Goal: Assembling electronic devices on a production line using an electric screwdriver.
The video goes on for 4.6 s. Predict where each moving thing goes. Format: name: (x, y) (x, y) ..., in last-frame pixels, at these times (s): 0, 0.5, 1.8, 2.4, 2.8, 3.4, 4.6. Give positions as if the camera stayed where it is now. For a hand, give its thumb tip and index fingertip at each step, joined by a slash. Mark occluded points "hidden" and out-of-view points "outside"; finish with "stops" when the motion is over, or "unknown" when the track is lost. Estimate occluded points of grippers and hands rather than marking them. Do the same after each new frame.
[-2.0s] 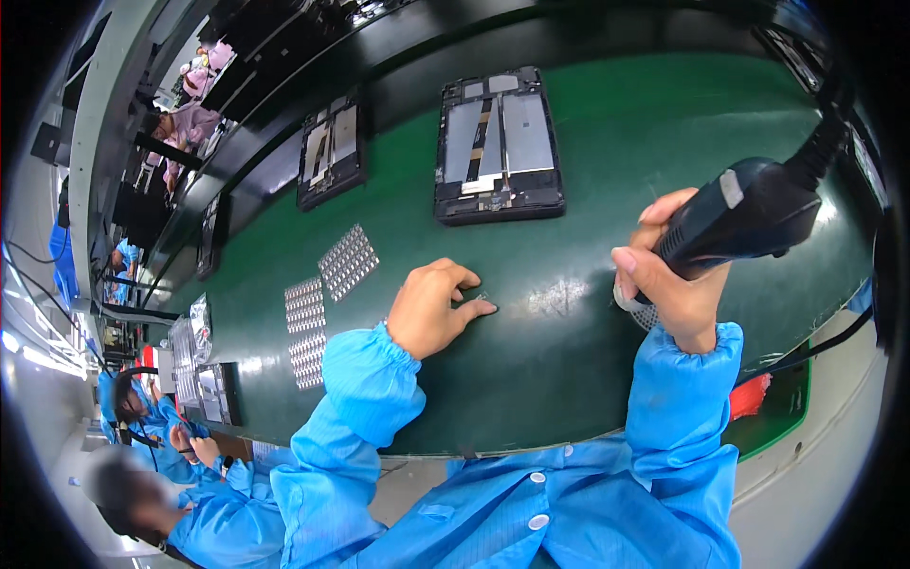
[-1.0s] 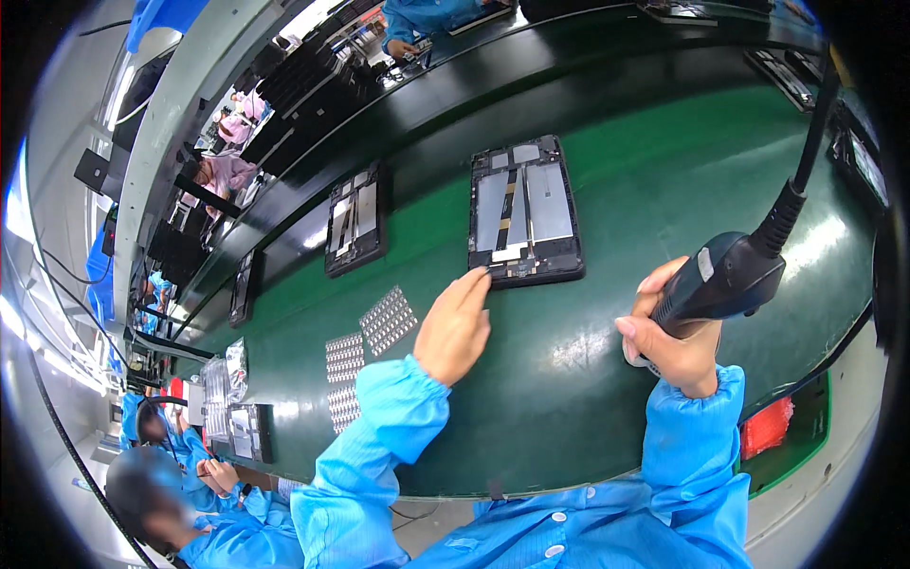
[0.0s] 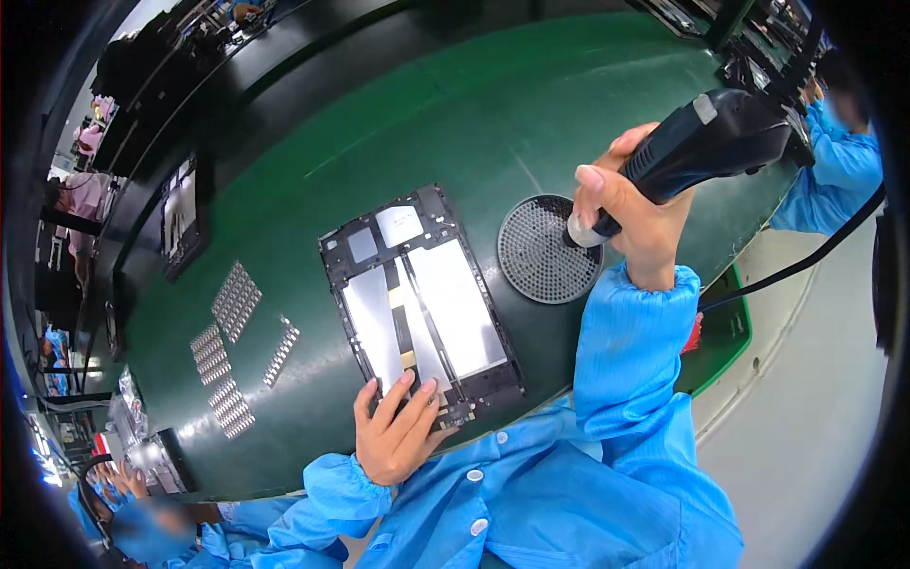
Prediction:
black electric screwdriver: (690, 149) (685, 169) (616, 195) (601, 182) (602, 187) (397, 258) (322, 261)
open tablet chassis: (419, 310) (423, 305) (423, 305) (423, 305) (423, 305) (441, 317) (394, 340)
left hand: (438, 428)/(431, 403) (359, 385)/(348, 391) (334, 366)/(323, 356) (344, 323)/(345, 315) (349, 303)/(344, 298) (386, 315)/(357, 238) (368, 341)/(361, 316)
right hand: (582, 174)/(611, 144) (579, 195)/(608, 160) (557, 199)/(583, 149) (511, 205)/(545, 150) (517, 206)/(552, 148) (331, 318)/(347, 248) (299, 312)/(301, 247)

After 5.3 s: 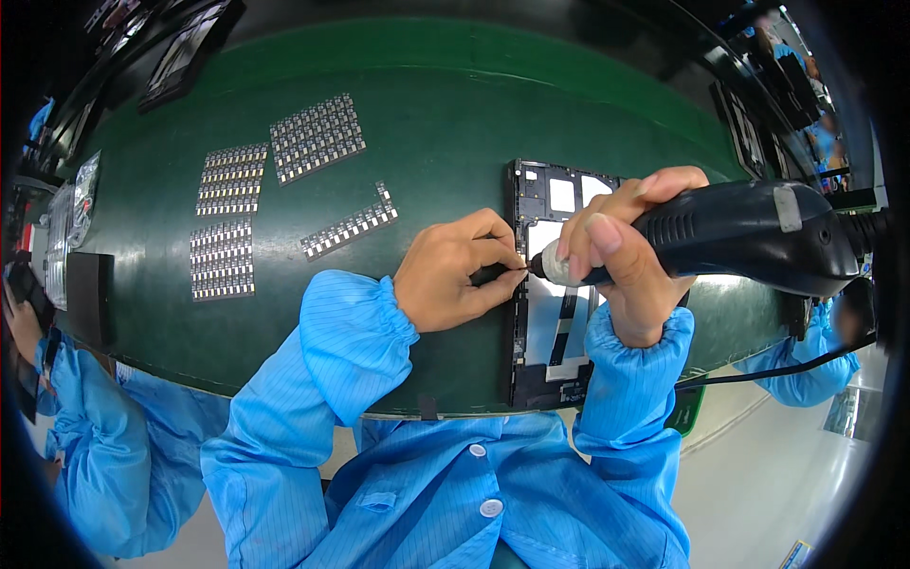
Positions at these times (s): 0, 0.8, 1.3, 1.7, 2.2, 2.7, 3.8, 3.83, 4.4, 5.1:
black electric screwdriver: (732, 235) (706, 206) (690, 229) (639, 229) (780, 270) (767, 239) (762, 245) (753, 240) (704, 195) (679, 209)
open tablet chassis: (566, 289) (566, 289) (566, 289) (566, 289) (566, 289) (596, 280) (575, 288) (573, 289) (563, 291) (559, 290)
left hand: (516, 280)/(516, 266) (522, 243)/(505, 242) (516, 244)/(503, 241) (487, 238)/(494, 229) (497, 229)/(483, 203) (489, 204)/(480, 153) (504, 242)/(509, 165) stops
right hand: (587, 225)/(646, 180) (562, 206)/(605, 166) (535, 224)/(588, 193) (510, 221)/(553, 186) (726, 236)/(747, 234) (715, 206)/(730, 205) (649, 226)/(694, 194) (635, 224)/(681, 190) (558, 197)/(600, 154) (514, 214)/(567, 176)

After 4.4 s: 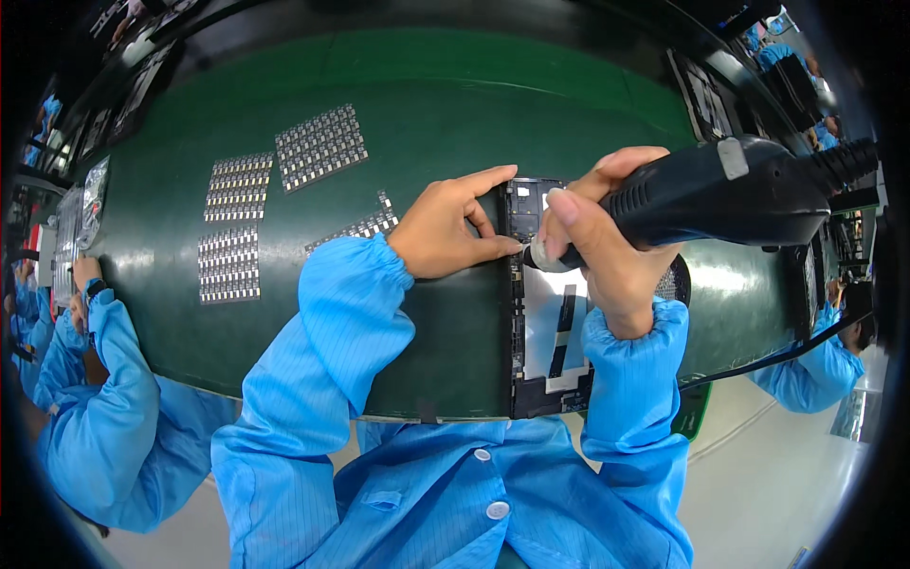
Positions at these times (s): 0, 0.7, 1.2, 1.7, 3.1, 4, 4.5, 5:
black electric screwdriver: (697, 196) (671, 211) (679, 214) (679, 193) (600, 237) (634, 203) (716, 188) (729, 212)
open tablet chassis: (562, 296) (557, 295) (555, 302) (552, 311) (653, 81) (382, 12) stops
open tablet chassis: hidden hidden hidden hidden (645, 46) (588, 114) (555, 286) (545, 276)
narrow strip of metal brackets: (355, 230) (355, 230) (355, 230) (355, 230) (355, 230) (355, 230) (355, 230) (373, 218)
left hand: (512, 251)/(511, 175) (510, 247)/(511, 173) (509, 242)/(512, 170) (507, 244)/(512, 171) (649, 131)/(648, 89) (464, 185)/(508, 147) (500, 337)/(469, 237) (390, 213)/(367, 191)
right hand: (552, 202)/(592, 159) (509, 220)/(560, 182) (503, 228)/(549, 195) (520, 219)/(571, 178) (592, 281)/(611, 217) (627, 244)/(651, 209) (652, 180)/(673, 162) (665, 186)/(689, 170)

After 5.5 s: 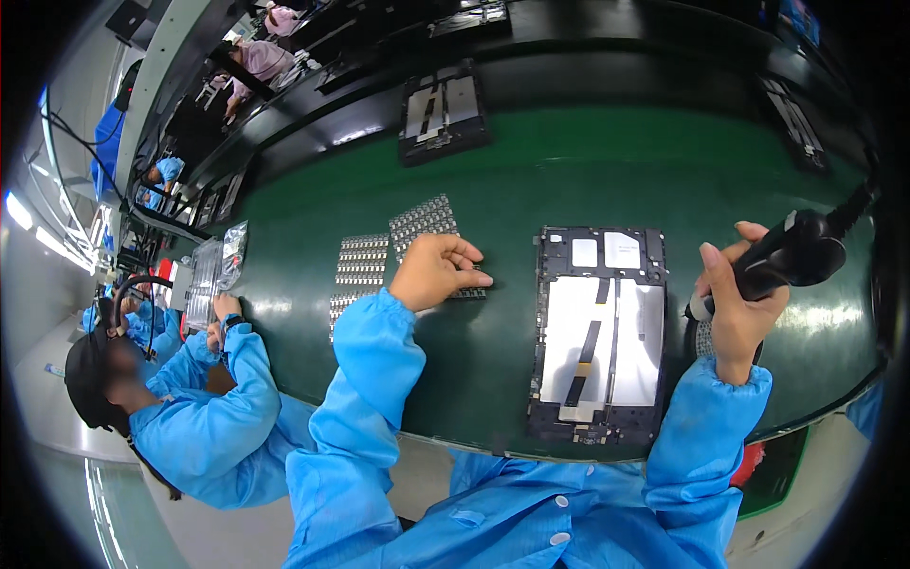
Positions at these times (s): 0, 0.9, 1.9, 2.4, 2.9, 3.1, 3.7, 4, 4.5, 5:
black electric screwdriver: (779, 259) (826, 315) (795, 282) (764, 297) (657, 216) (654, 220) (617, 200) (607, 213) (613, 206) (812, 295)
narrow strip of metal brackets: (458, 292) (433, 297) stops
left hand: (489, 281)/(473, 271) (587, 339)/(574, 342) (510, 301)/(507, 292) (547, 305)/(546, 300) (558, 295)/(552, 292) (561, 294)/(551, 296) (559, 295)/(555, 296) (557, 294)/(553, 296) (552, 291)/(549, 293) (550, 295)/(542, 292)
right hand: (708, 251)/(736, 223) (762, 300)/(791, 282) (732, 275)/(758, 256) (681, 287)/(728, 231) (560, 246)/(583, 210) (559, 248)/(582, 212) (527, 241)/(551, 204) (518, 254)/(542, 211) (510, 260)/(528, 206) (745, 292)/(785, 248)

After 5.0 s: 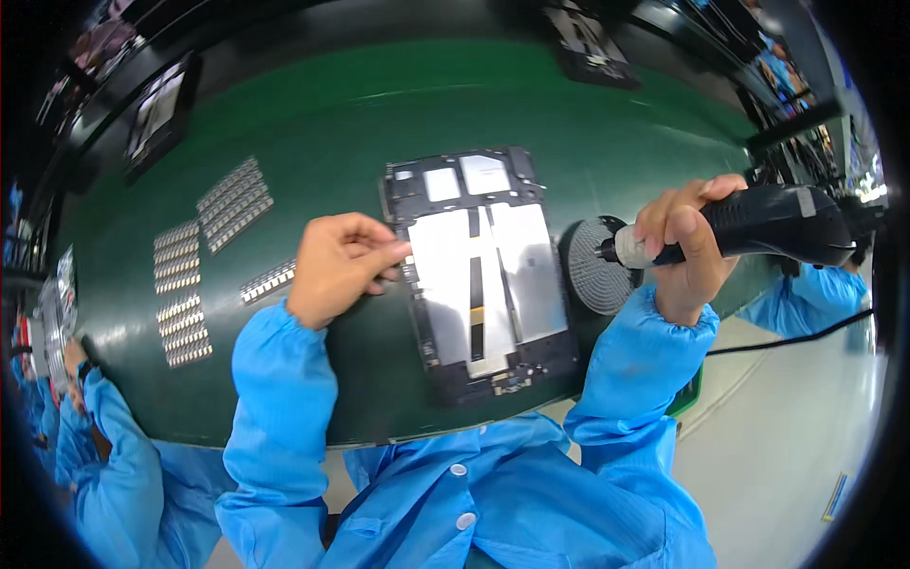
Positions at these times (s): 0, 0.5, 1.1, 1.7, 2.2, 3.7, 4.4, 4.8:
black electric screwdriver: (746, 225) (737, 225) (732, 237) (718, 238) (650, 167) (516, 112) (502, 118) (457, 96)
left hand: (409, 249)/(397, 247) (397, 247)/(385, 244) (389, 249)/(379, 245) (384, 253)/(376, 249) (402, 240)/(400, 243) (413, 238)/(414, 245) (412, 237)/(412, 245) (423, 177)/outside
right hand: (668, 222)/(707, 177) (654, 212)/(687, 188) (645, 233)/(681, 209) (629, 243)/(663, 216) (515, 189)/(556, 109) (378, 186)/(403, 129) (372, 204)/(391, 149) (349, 238)/(346, 169)

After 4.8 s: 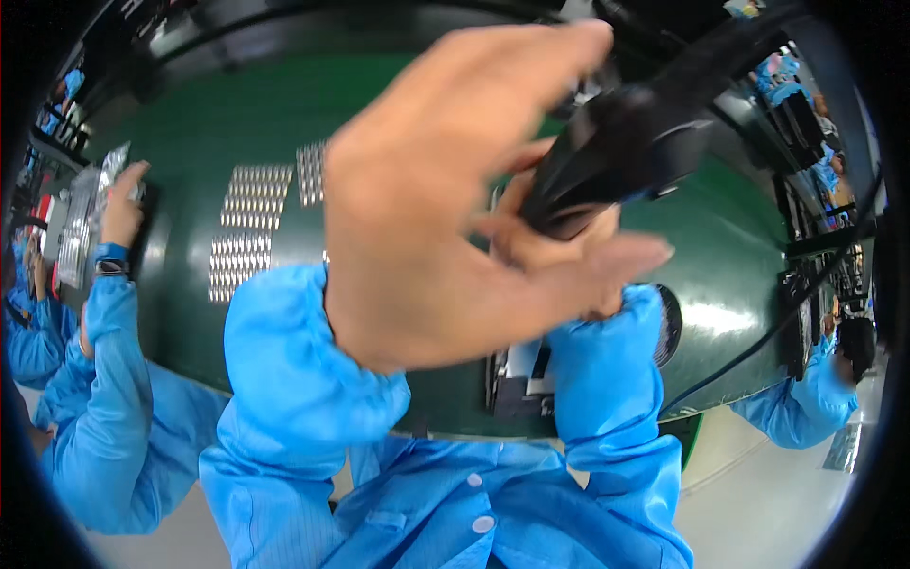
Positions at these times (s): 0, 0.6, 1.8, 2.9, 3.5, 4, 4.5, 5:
black electric screwdriver: (604, 156) (618, 127) (724, 209) (673, 191) (584, 199) (617, 180) (748, 290) (680, 302)
open tablet chassis: (537, 306) (537, 306) (537, 306) (537, 306) (537, 306) (537, 306) (548, 301) (587, 138)
left hand: (616, 217)/(599, 44) (546, 206)/(564, 95) (528, 221)/(529, 110) (546, 251)/(547, 119) (493, 264)/(475, 151) (447, 275)/(443, 270) (487, 348)/(485, 314) (527, 193)/(542, 160)
right hand: (483, 237)/(495, 179) (492, 226)/(503, 190) (646, 298)/(652, 260) (493, 327)/(492, 272) (485, 255)/(510, 181) (501, 232)/(522, 187) (653, 287)/(696, 245) (589, 334)/(631, 275)

